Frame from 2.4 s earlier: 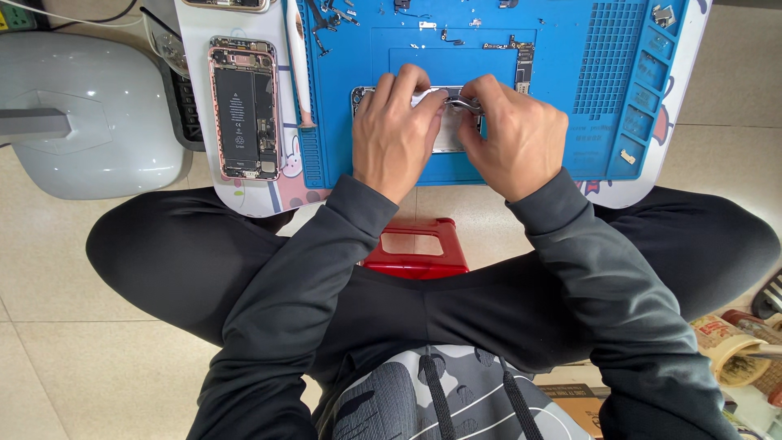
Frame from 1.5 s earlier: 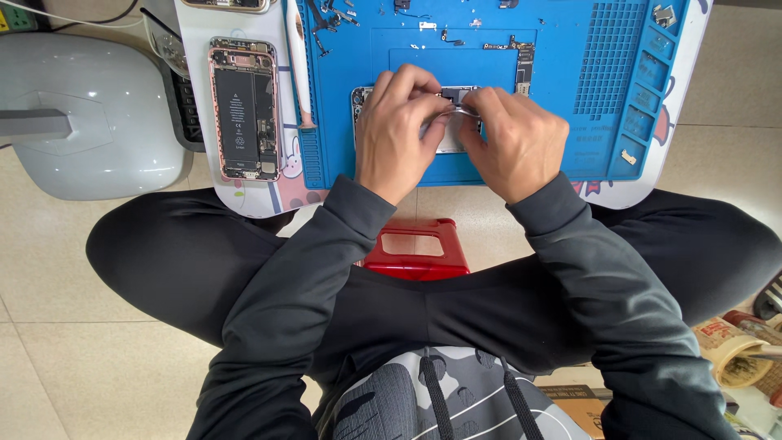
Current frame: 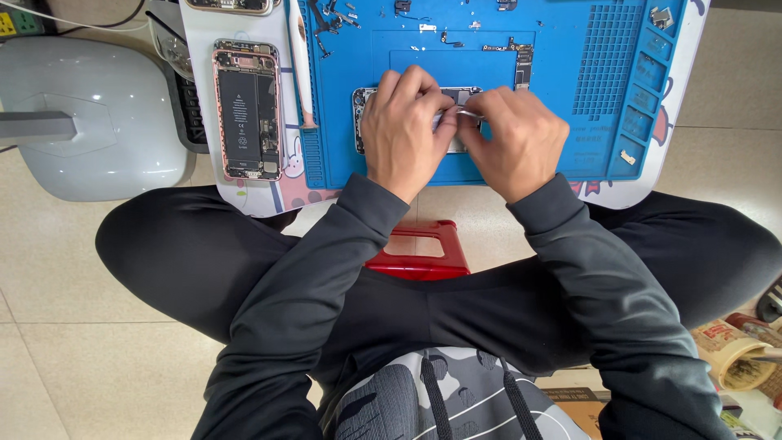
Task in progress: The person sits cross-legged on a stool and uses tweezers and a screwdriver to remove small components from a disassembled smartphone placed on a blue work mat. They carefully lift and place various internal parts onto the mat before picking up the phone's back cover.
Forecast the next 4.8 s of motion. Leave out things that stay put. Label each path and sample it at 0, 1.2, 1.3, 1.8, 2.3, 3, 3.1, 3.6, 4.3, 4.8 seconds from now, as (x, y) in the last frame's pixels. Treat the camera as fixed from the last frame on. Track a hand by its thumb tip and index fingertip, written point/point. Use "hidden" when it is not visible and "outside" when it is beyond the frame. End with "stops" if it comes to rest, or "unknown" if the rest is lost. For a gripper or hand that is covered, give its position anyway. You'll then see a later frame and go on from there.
curved metal tweezers: (472, 115) (500, 96) (500, 94) (500, 96) (521, 101) (494, 120) (492, 120) hidden hidden hidden
left hand: (450, 105)/(442, 109) (455, 105)/(443, 109) (452, 106)/(443, 109) (451, 105)/(449, 101) (462, 103)/(462, 103) (469, 101)/(465, 102) (470, 101)/(463, 102) (469, 100)/(463, 102) (459, 102)/(463, 105) (459, 98)/(458, 105)
right hand: (472, 105)/(473, 113) (475, 102)/(484, 100) (477, 103)/(485, 101) (479, 103)/(483, 94) (516, 99)/(510, 82) (498, 120)/(489, 118) stops

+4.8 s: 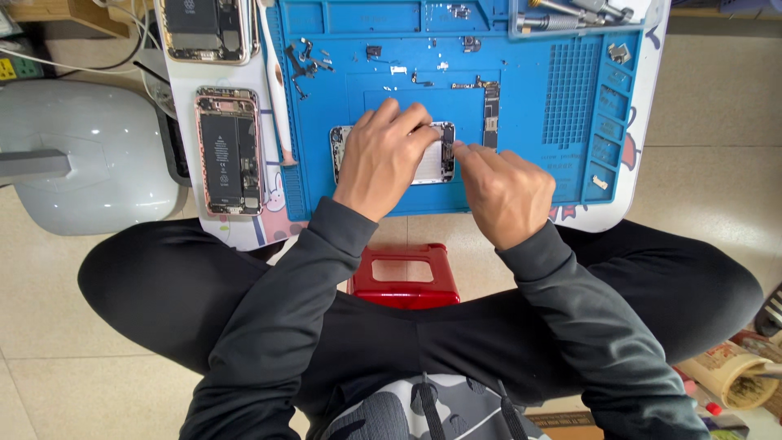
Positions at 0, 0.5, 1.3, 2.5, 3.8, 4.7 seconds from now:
curved metal tweezers: hidden hidden (465, 151) (530, 131) (499, 134) (486, 140)
right hand: (465, 156)/(459, 152) (465, 162)/(456, 152) (466, 158)/(462, 152) (499, 130)/(495, 128) (469, 131)/(466, 138) (462, 138)/(460, 165)

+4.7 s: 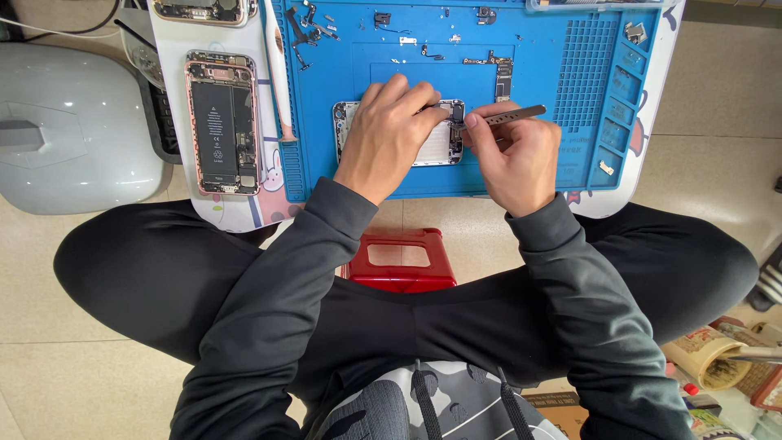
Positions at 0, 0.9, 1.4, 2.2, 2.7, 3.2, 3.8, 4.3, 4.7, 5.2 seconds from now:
curved metal tweezers: (499, 119) (498, 120) (501, 122) (523, 112) (522, 114) (520, 125) (512, 137) (509, 143) stops
left hand: (434, 113)/(444, 109) (444, 112)/(442, 110) (455, 115)/(444, 119) stops
right hand: (473, 116)/(469, 145) (475, 117)/(469, 145) (477, 116)/(471, 125) (504, 104)/(500, 108) (504, 104)/(499, 106) (499, 114)/(496, 117) (494, 121)/(485, 117) (486, 130)/(482, 124) stops

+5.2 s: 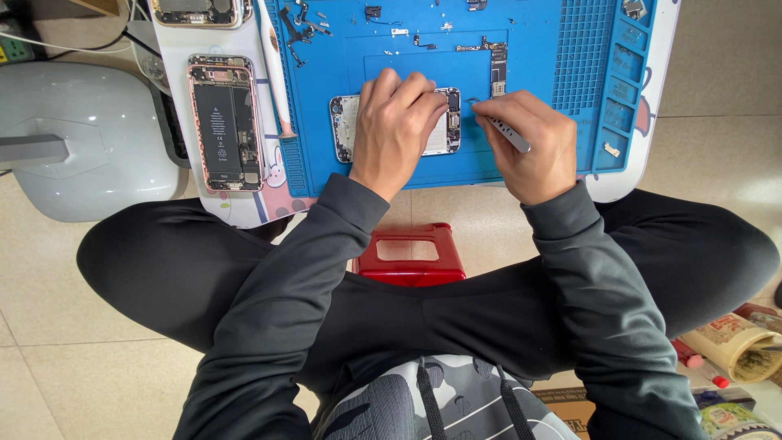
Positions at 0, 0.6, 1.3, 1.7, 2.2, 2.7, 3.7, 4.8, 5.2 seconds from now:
curved metal tweezers: (502, 127) (504, 121) (499, 119) (499, 121) (573, 136) (559, 125) stops
silver precision screwdriver: hidden hidden outside outside outside outside (545, 100) (493, 116) (489, 115)
right hand: (480, 116)/(475, 107) (476, 118)/(476, 107) (470, 113)/(469, 106) (473, 116)/(471, 108) (572, 105)/(569, 90) (579, 84)/(571, 54) (529, 103)/(533, 91) (473, 115)/(476, 105) (470, 117)/(469, 106)

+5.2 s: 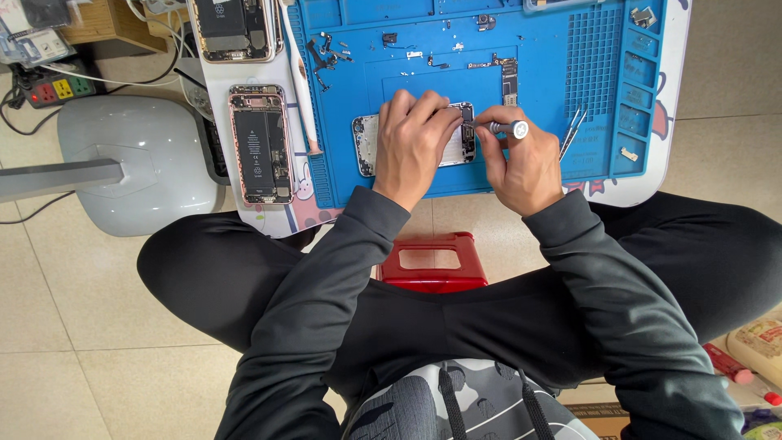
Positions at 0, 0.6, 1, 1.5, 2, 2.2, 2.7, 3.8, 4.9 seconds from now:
silver precision screwdriver: (500, 127) (483, 133) (478, 130) (477, 127) (471, 127) (473, 119) (455, 116) (453, 113) hidden
left hand: (464, 116)/(455, 119) (462, 115)/(454, 119) (458, 116)/(453, 117) (448, 131)/(451, 133) (443, 134)/(449, 131) (440, 135)/(452, 124) (444, 133)/(453, 122) (435, 134)/(451, 125) (431, 148)/(450, 131)
right hand: (483, 129)/(481, 119) (469, 133)/(467, 124) (470, 131)/(465, 124) (470, 128)/(464, 121) (459, 126)/(464, 116) (459, 121)/(467, 95) (463, 119)/(467, 112) (458, 115)/(470, 108) (450, 113)/(466, 118)

